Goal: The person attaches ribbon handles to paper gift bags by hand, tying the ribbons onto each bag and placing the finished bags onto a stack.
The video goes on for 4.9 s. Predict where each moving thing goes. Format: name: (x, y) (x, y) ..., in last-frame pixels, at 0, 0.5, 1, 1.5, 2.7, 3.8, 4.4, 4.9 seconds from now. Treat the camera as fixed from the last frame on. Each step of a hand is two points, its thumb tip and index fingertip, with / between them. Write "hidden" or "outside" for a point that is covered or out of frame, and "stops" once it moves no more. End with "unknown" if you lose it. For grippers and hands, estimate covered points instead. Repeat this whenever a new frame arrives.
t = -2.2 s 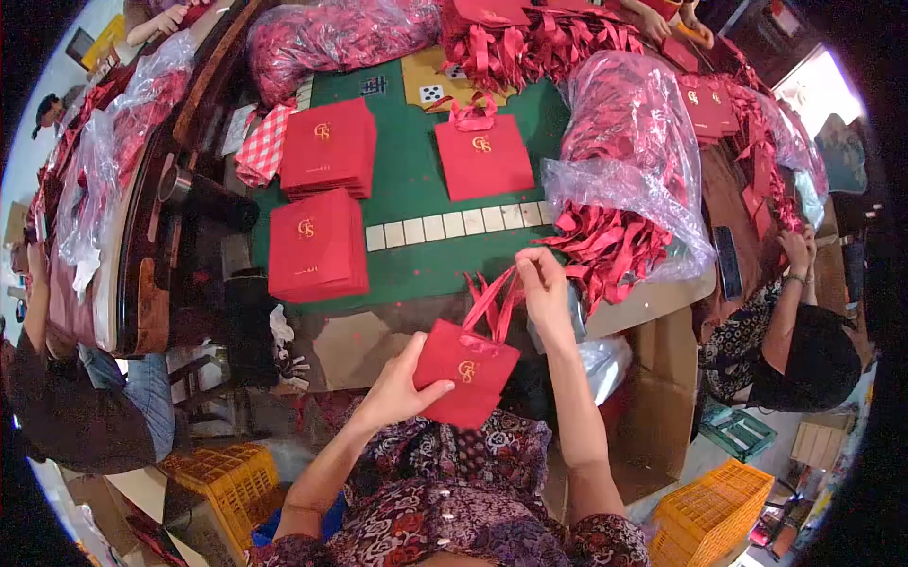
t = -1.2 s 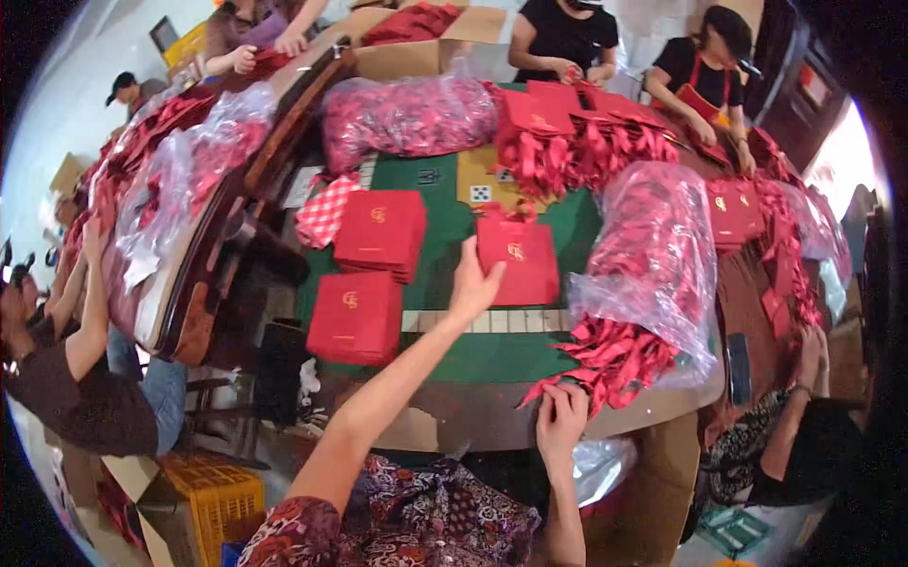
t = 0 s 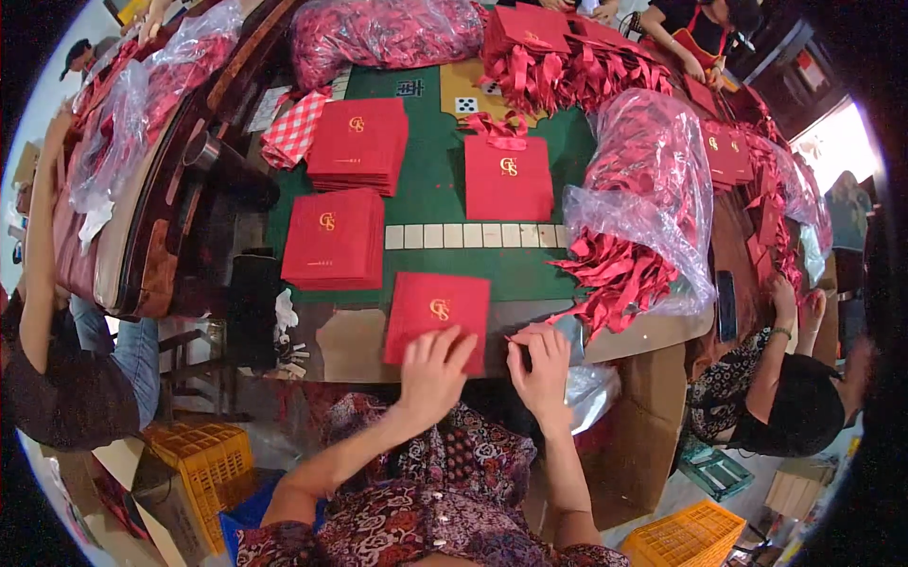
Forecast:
red paper gift bag with gold logo: (437, 320) (456, 337) (459, 346) (460, 353) (452, 363) (453, 347) stops
red satin ribbon: (550, 320) (554, 329) (555, 326) (552, 326) (553, 319) (516, 335) (508, 331) (491, 329)
left hand: (461, 374)/(472, 338) (464, 322)/(458, 283) (468, 329)/(470, 307) (468, 334)/(476, 317) (480, 356)/(480, 345) (478, 323)/(472, 309) (465, 364)/(468, 353) (447, 365)/(444, 359)
right hand: (513, 346)/(518, 339) (493, 334)/(498, 329) (491, 323)/(498, 323) (486, 329)/(495, 325) (489, 338)/(489, 339) (521, 312)/(519, 316) (533, 316)/(526, 321) (523, 340)/(535, 327)

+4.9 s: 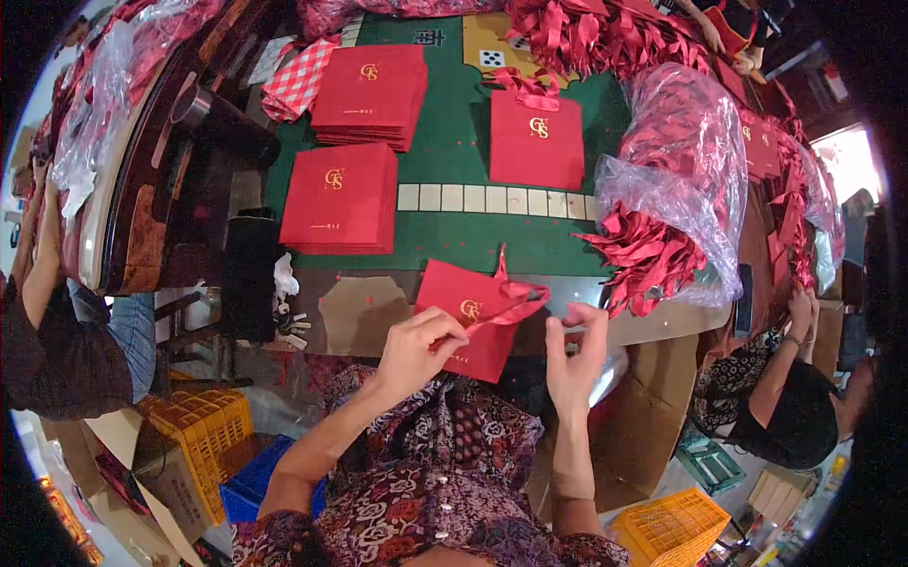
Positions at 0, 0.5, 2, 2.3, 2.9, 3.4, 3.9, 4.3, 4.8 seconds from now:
red paper gift bag with gold logo: (467, 319) (467, 319) (457, 323) (455, 324) (456, 330) (468, 336) (474, 347) stops
red satin ribbon: (514, 305) (524, 296) (527, 290) (527, 292) (523, 298) (498, 277) (498, 345) (501, 339) (480, 322)
left hand: (463, 341)/(461, 335) (462, 341)/(462, 333) (449, 301)/(452, 270) (448, 298)/(453, 281) (444, 300)/(449, 291) (458, 304)/(448, 294) (467, 324)/(474, 317) (464, 318)/(463, 314) (469, 287)/(455, 282)
right hand: (547, 320)/(561, 307) (484, 342)/(489, 334) (468, 301)/(477, 300) (464, 304)/(474, 304) (457, 307)/(467, 307) (483, 302)/(486, 290) (480, 313)/(479, 314) (485, 281)/(486, 286) (490, 289)/(504, 286)

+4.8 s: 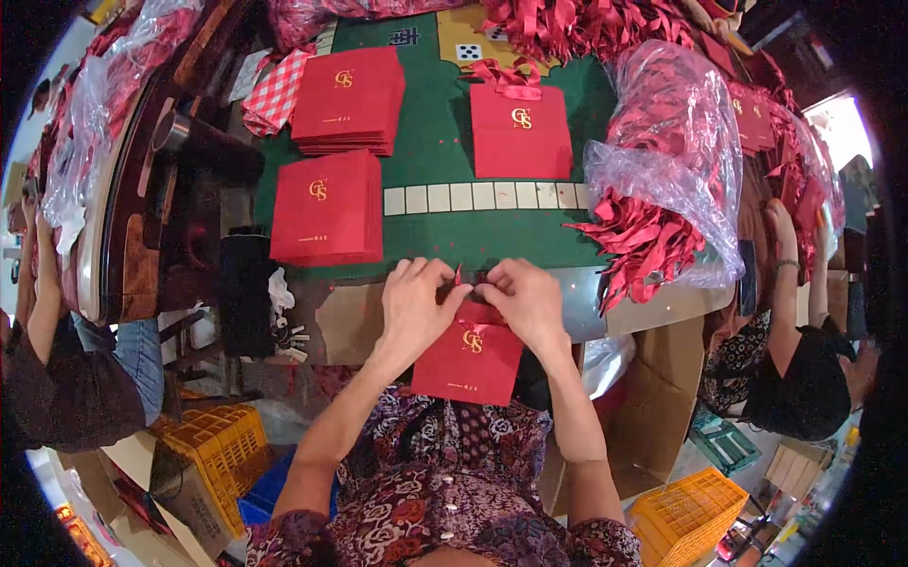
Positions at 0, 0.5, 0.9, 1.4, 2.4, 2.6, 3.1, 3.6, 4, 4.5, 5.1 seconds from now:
red paper gift bag with gold logo: (470, 352) (465, 348) (468, 348) (460, 334) (449, 339) (450, 338) (463, 329) (469, 341) (464, 356) (423, 301) (459, 308)
red satin ribbon: (475, 320) (486, 325) (493, 325) (505, 325) (502, 316) (507, 336) (494, 321) (504, 295) (507, 283) (473, 248) (485, 264)
left hand: (461, 286)/(446, 282) (469, 288)/(461, 285) (480, 297)/(470, 291) (504, 356)/(499, 329) (488, 297)/(482, 295) (515, 360)/(503, 334) (443, 330)/(414, 298) (442, 355)/(437, 321) (438, 368)/(433, 335) (393, 326)/(382, 303) (493, 366)/(499, 341)
right hand: (482, 286)/(497, 282) (483, 283)/(481, 277) (487, 285)/(483, 282) (491, 278)/(489, 275) (487, 287)/(484, 285) (488, 290)/(488, 288) (498, 276)/(498, 279) (519, 258)/(516, 264) (535, 245)/(532, 246) (490, 296)/(492, 270) (600, 315)/(605, 312)

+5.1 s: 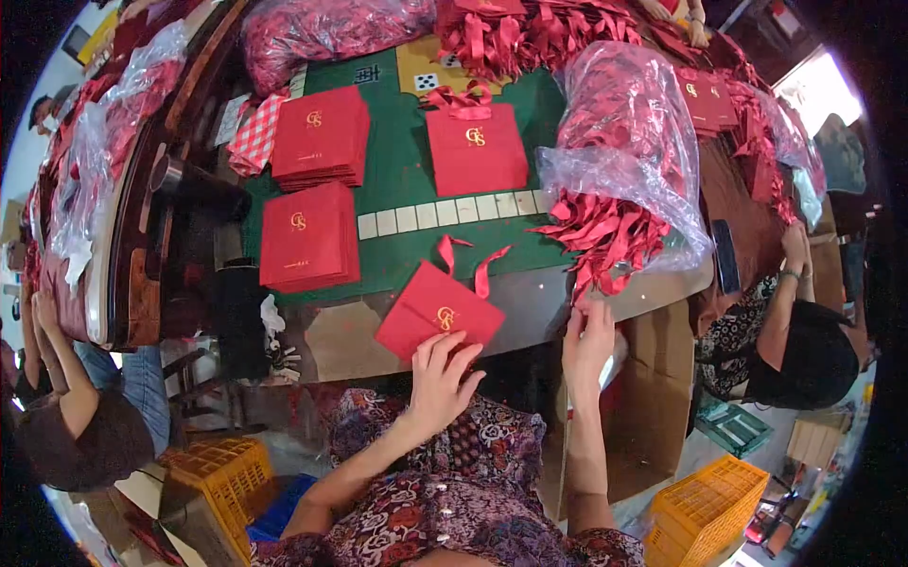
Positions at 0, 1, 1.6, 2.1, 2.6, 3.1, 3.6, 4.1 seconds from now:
red paper gift bag with gold logo: (438, 320) (438, 323) (451, 340) (454, 341) (455, 344) (439, 344) (450, 345) (440, 334)
red satin ribbon: (586, 283) (542, 312) (561, 320) (563, 321) (564, 323) (535, 342) (485, 334) (489, 316)
left hand: (477, 373)/(478, 347) (468, 333)/(471, 302) (455, 323)/(456, 295) (454, 322)/(461, 304) (454, 322)/(456, 307) (456, 336)/(469, 328) (465, 336)/(456, 328) (450, 306)/(441, 291)
right hand: (577, 313)/(582, 310) (522, 358)/(527, 350) (479, 315)/(487, 314) (474, 314)/(481, 309) (473, 319)/(477, 315) (479, 321)/(476, 315) (498, 281)/(498, 278) (499, 327)/(504, 320)

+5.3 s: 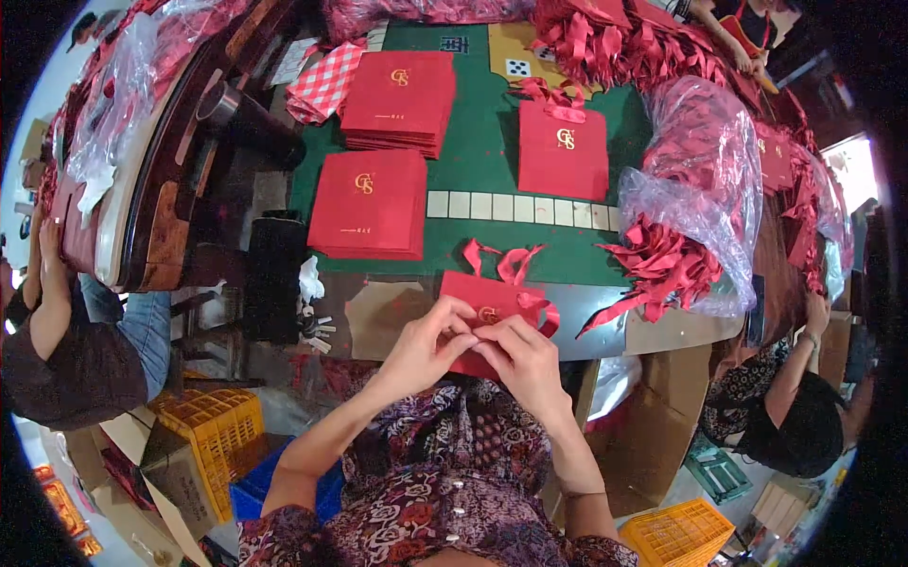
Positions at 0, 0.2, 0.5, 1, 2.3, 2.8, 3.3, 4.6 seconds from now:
red paper gift bag with gold logo: (485, 325) (483, 324) (477, 330) (475, 339) (497, 353) stops
red satin ribbon: (508, 264) (508, 264) (508, 264) (508, 264) (508, 264) (508, 264) (508, 264) (511, 285)
red satin ribbon: (535, 308) (538, 305) (539, 305) (541, 315) (513, 349) (514, 315) (515, 322) (534, 296)
left hand: (470, 337)/(468, 310) (459, 310)/(458, 288) (461, 300)/(464, 275) (472, 314)/(475, 301) (476, 332)/(487, 327) (472, 318)/(477, 300) (496, 289)/(483, 281) (479, 368)/(473, 309)
right hand: (478, 346)/(483, 333) (486, 333)/(491, 325) (485, 311)/(492, 308) (482, 315)/(492, 314) (500, 318)/(498, 315) (525, 272)/(526, 272) (538, 278)/(552, 284) (555, 254)/(550, 261)

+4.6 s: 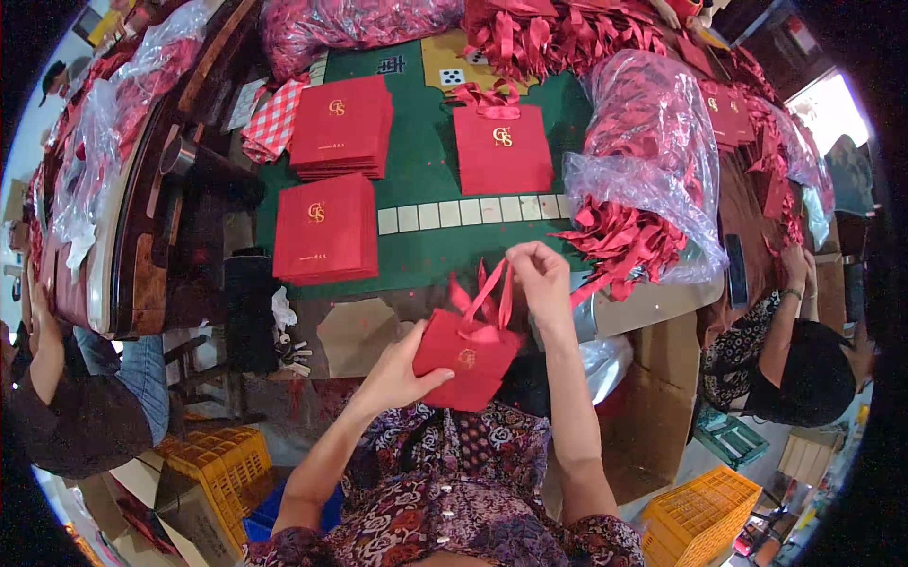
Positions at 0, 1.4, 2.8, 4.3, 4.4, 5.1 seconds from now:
red paper gift bag with gold logo: (465, 361) (492, 168) stops
red paper gift bag with gold logo: (318, 225) (318, 225) (449, 318) (450, 338) (447, 342) (438, 351)
red satin ribbon: (467, 288) (473, 105) stops
red satin ribbon: (492, 295) (486, 122) stops
red satin ribbon: (589, 289) (574, 297) (562, 301) (555, 302) (552, 299) (528, 336)
left hand: (451, 372)/(437, 317) (463, 199)/(434, 153) (455, 312)/(443, 261) (455, 315)/(455, 299) (453, 314)/(453, 300) (454, 333)/(455, 326)
right hand: (507, 251)/(504, 258) (539, 331)/(539, 325) (486, 314)/(493, 312) (469, 310)/(475, 303) (466, 311)/(472, 304) (471, 315)/(468, 307)

